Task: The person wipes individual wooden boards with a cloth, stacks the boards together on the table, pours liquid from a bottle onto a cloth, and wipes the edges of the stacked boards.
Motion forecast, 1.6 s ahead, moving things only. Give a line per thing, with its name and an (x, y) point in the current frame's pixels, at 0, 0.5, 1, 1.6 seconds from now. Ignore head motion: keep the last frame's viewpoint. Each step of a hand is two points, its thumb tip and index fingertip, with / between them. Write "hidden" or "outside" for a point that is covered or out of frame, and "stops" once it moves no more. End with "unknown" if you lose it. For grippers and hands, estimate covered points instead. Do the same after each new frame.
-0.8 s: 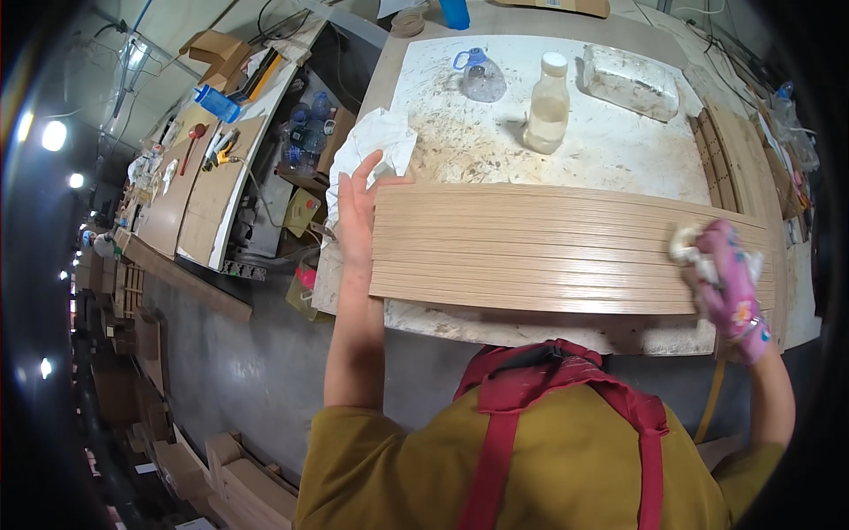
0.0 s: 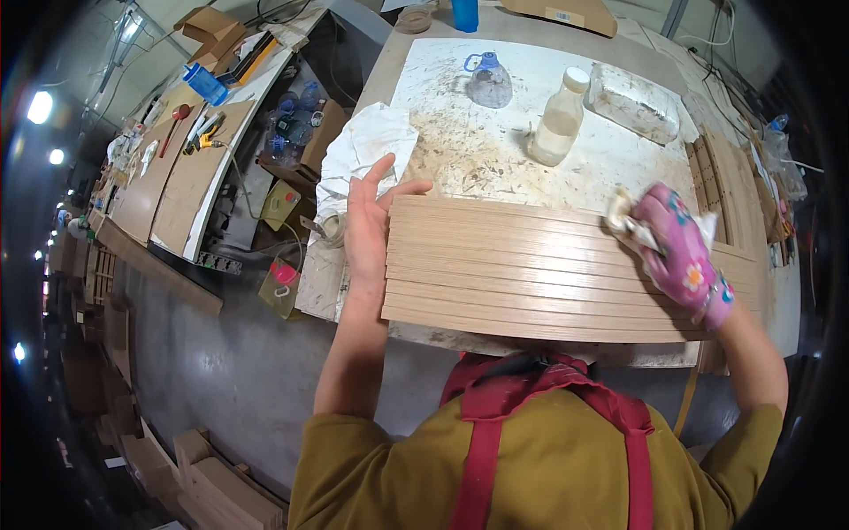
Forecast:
crumpled white wiping cloth: (634, 225) (483, 218) (770, 244) (757, 275)
stack of long wooden boards: (557, 272) (548, 286) (594, 326) (584, 336)
left hand: (353, 179)/(395, 159) (351, 183)/(406, 165) (363, 216)/(381, 194) (329, 215)/(374, 211)
right hand: (627, 240)/(633, 218) (513, 241)/(487, 209) (771, 255)/(774, 248) (774, 271)/(775, 262)

